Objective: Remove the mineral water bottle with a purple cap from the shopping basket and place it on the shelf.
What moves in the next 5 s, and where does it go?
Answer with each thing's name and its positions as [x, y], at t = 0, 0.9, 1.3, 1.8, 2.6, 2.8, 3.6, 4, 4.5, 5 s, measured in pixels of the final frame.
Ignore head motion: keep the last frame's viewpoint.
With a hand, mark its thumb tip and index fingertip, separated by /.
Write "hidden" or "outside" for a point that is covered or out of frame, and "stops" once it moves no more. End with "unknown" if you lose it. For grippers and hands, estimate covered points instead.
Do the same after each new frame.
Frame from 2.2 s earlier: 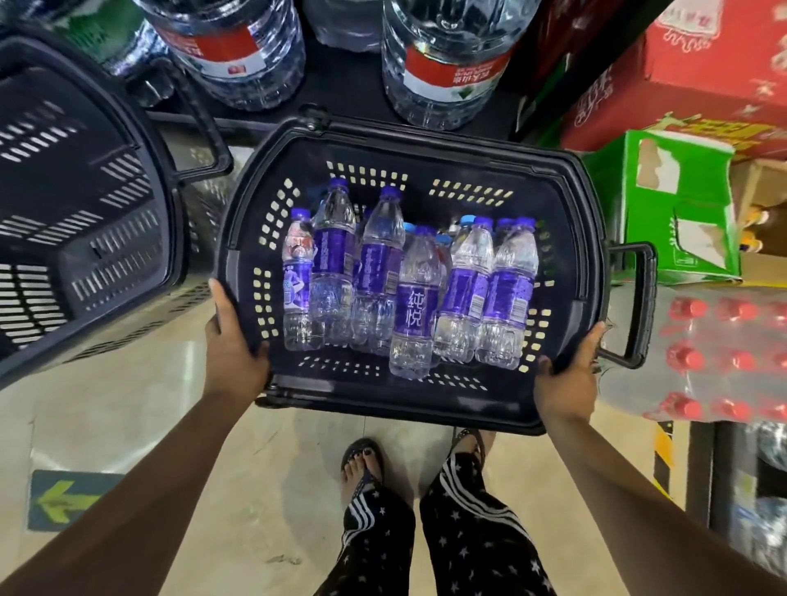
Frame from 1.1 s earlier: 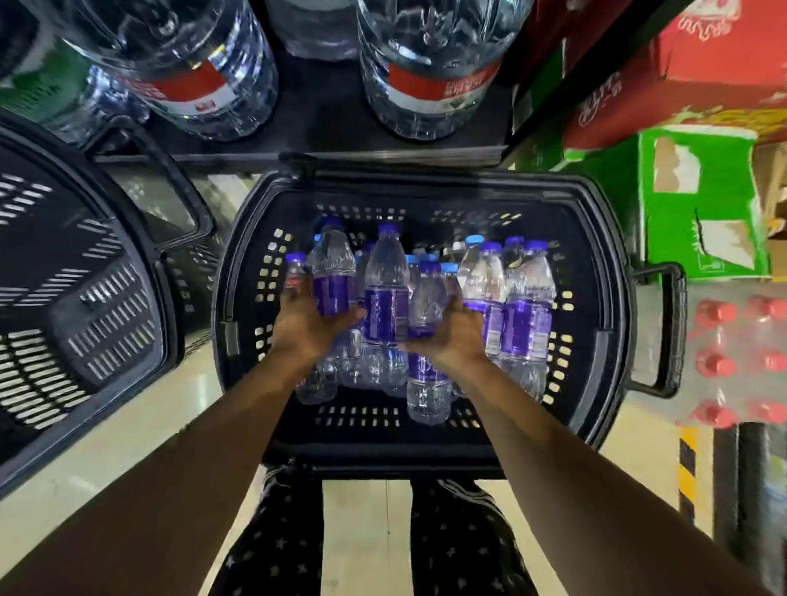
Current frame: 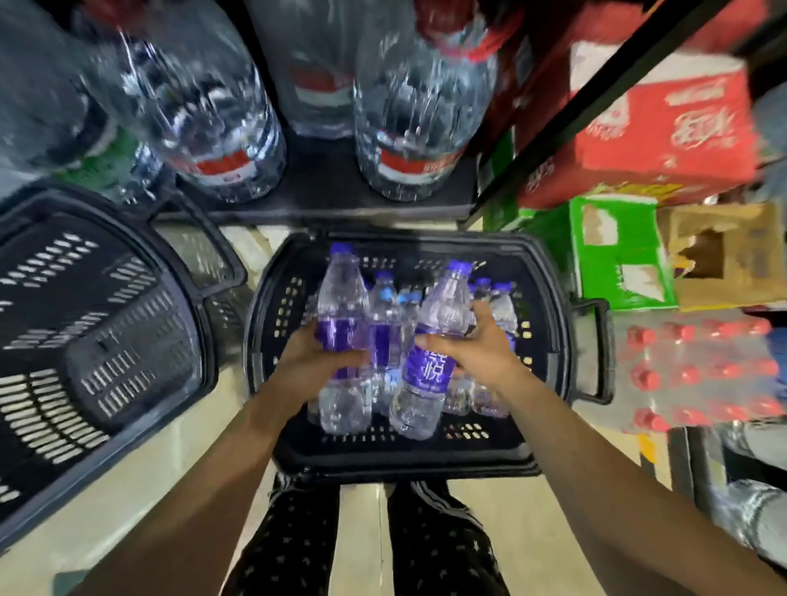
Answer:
purple-capped water bottle: [343, 338] hidden outside outside outside outside outside outside outside outside
purple-capped water bottle: [433, 351] hidden outside outside outside outside outside outside outside outside

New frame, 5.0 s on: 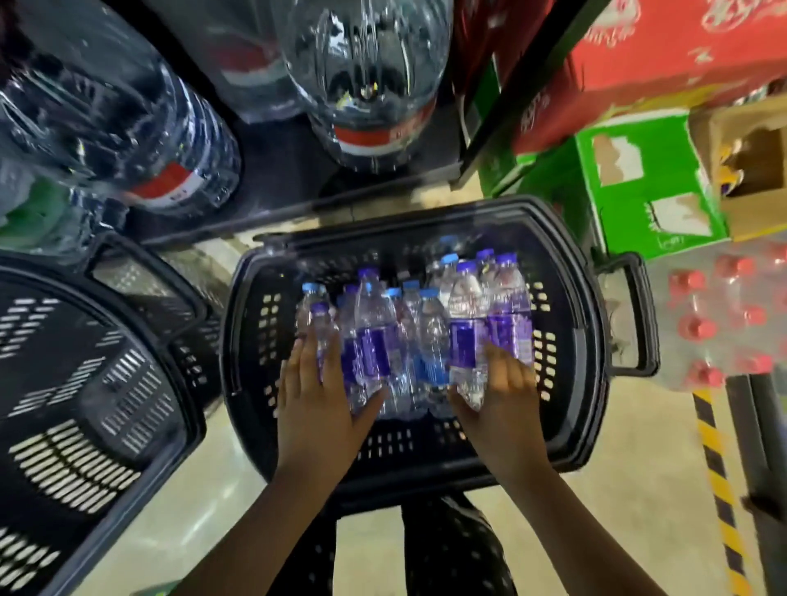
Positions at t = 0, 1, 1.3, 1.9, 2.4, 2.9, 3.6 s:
purple-capped water bottle: [376, 342] [376, 339] [384, 369] [194, 326] hidden hidden hidden
purple-capped water bottle: [509, 320] [513, 331] [511, 349] [538, 262] hidden hidden hidden
left hand: [383, 384]/[329, 333] [409, 356]/[367, 336] [399, 390]/[391, 358] [217, 354]/[268, 250] unknown
right hand: [443, 382]/[483, 355] [493, 366]/[519, 355] [504, 383]/[495, 376] [533, 399]/[473, 279] unknown

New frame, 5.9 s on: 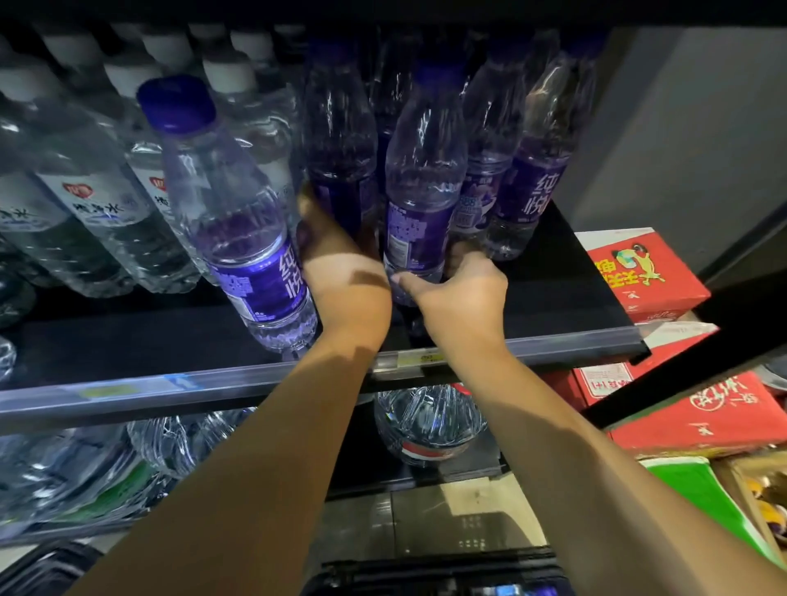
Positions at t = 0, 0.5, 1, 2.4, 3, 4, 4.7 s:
purple-capped water bottle: hidden [342, 148] [341, 155] [344, 138] [348, 134] [353, 140] hidden
purple-capped water bottle: [424, 178] [414, 169] [399, 154] [417, 156] [419, 150] [435, 151] [435, 151]
right hand: [396, 271]/[431, 267] [403, 265]/[429, 257] [390, 224]/[427, 229] [387, 250]/[428, 241] [382, 250]/[415, 242] [431, 287]/[466, 257] outside

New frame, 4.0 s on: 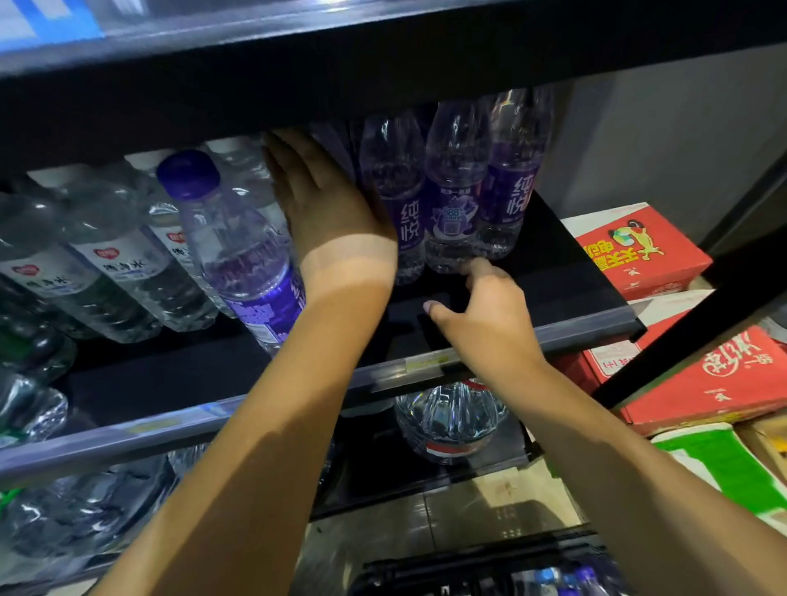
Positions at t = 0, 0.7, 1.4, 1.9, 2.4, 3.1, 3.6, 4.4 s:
purple-capped water bottle: [338, 178] hidden hidden hidden hidden [336, 212] stops
purple-capped water bottle: hidden hidden outside outside outside outside [455, 350] [446, 225]
purple-capped water bottle: hidden outside outside outside outside outside [615, 350] [553, 213]
left hand: [361, 183]/[271, 128] outside outside outside outside outside [490, 322]/[484, 315] [478, 241]/[438, 218]
right hand: [428, 295]/[458, 263] outside outside outside outside unknown

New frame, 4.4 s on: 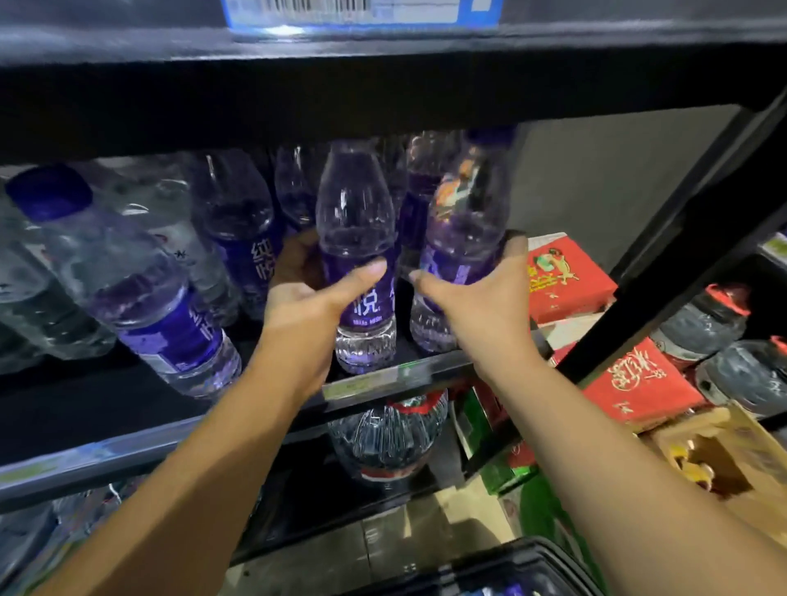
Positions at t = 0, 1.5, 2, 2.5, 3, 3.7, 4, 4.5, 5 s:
purple-capped water bottle: [359, 252] [408, 247] [411, 236] [416, 230] hidden hidden hidden hidden hidden
purple-capped water bottle: [461, 243] [477, 242] [469, 225] [459, 215] hidden hidden hidden hidden hidden
left hand: [387, 269]/[354, 244] [422, 288]/[379, 238] [411, 312]/[378, 302] [422, 304]/[379, 289] outside/[379, 577] outside outside outside outside
right hand: [411, 273]/[470, 242] [433, 330]/[465, 289] [435, 309]/[468, 275] [431, 297]/[454, 265] outside/[555, 534] outside outside outside outside

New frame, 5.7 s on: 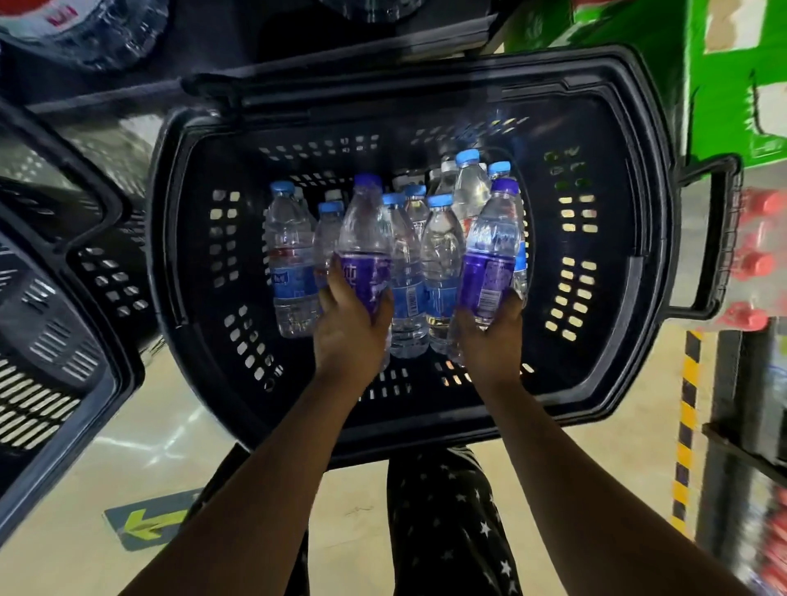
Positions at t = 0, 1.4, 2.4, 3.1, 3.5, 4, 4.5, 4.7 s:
purple-capped water bottle: [365, 270] [442, 359] hidden hidden hidden hidden hidden hidden
purple-capped water bottle: [487, 270] [523, 303] hidden hidden hidden hidden hidden hidden
left hand: [395, 291]/[333, 256] [411, 327]/[394, 307] unknown
right hand: [452, 308]/[483, 290] [458, 334]/[501, 309] unknown

